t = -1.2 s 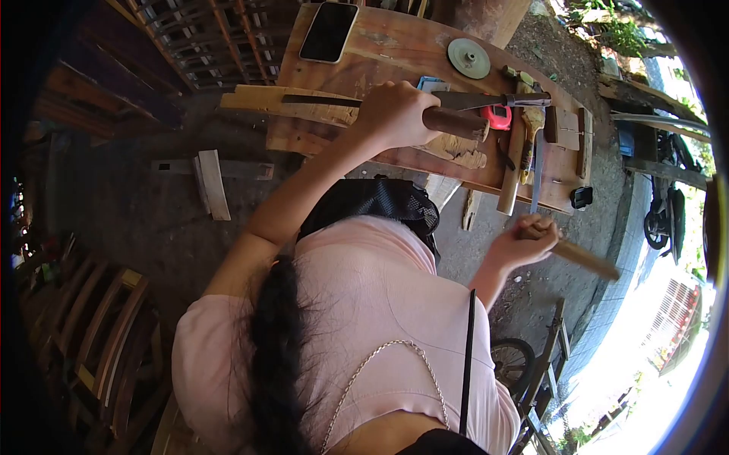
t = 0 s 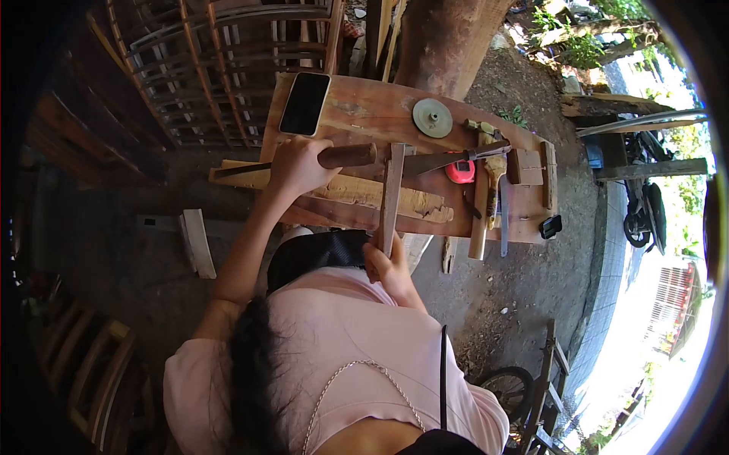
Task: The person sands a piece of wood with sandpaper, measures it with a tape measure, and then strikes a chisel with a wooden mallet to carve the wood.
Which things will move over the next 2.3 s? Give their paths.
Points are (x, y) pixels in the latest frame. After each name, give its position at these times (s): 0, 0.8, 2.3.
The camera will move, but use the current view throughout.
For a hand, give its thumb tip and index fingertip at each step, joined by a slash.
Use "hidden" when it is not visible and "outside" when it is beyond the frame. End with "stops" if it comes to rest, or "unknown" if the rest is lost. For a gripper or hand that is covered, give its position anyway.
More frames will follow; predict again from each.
long chisel with wooden handle: (303, 162) (272, 152) (387, 187)
wooden stick mallet: (391, 200) (427, 184) (526, 243)
left hand: (338, 162)/(330, 154) (303, 151)/(295, 144) (443, 209)/(430, 185)
right hand: (377, 239)/(382, 240) (401, 223)/(405, 216) (508, 254)/(507, 254)

